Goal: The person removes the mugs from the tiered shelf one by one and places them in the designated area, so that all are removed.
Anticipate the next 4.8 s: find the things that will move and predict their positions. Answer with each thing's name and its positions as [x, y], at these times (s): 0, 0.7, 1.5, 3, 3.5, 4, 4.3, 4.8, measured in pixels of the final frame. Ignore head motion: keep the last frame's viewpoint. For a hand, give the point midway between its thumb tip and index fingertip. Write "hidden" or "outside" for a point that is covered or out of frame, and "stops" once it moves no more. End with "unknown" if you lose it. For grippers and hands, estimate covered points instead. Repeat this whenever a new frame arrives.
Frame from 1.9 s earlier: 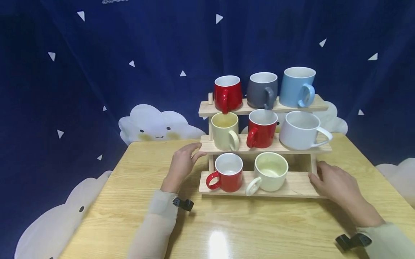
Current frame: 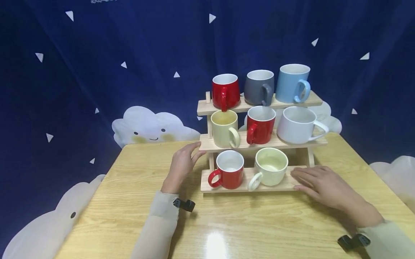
tapered red mug: [226, 91] [226, 91] [226, 91] [223, 90] [219, 90] [197, 88] [184, 93] [171, 105]
left hand: [205, 147] [204, 140] [219, 104] [215, 94] [207, 92] [185, 92] [171, 97] [159, 110]

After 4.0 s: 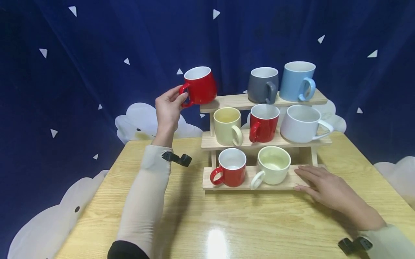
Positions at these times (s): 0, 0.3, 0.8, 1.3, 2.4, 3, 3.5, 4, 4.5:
tapered red mug: [200, 86] [187, 90] [174, 103] [176, 119] [151, 141] [138, 147] [133, 149] stops
left hand: [188, 89] [174, 95] [162, 107] [164, 123] [139, 146] [127, 152] [122, 154] [120, 155] [118, 155]

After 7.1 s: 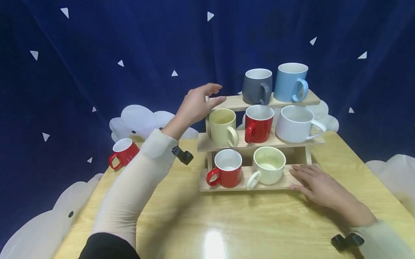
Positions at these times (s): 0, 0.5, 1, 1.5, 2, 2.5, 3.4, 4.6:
dark gray mug: [257, 86] [257, 86] [257, 86] [257, 86] [259, 85] [259, 85] [253, 85] [243, 87]
left hand: [225, 93] [253, 89] [266, 92] [270, 92] [268, 91] [267, 91] [247, 90] [230, 87]

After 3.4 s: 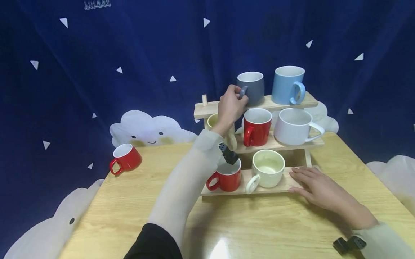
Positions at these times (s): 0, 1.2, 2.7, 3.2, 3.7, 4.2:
dark gray mug: [251, 89] [241, 91] [190, 93] [176, 102] [166, 113] [160, 125]
left hand: [245, 94] [228, 91] [177, 99] [164, 107] [154, 119] [149, 131]

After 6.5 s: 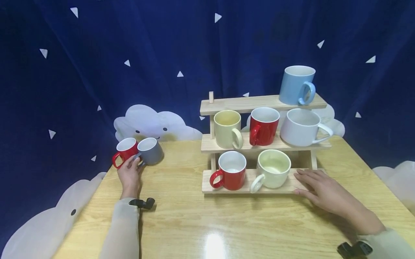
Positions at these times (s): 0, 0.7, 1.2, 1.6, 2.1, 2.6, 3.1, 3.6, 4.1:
left hand: [141, 156] [142, 157] [140, 155] [136, 153] [139, 147] [145, 143] [158, 140] [179, 126] [208, 109]

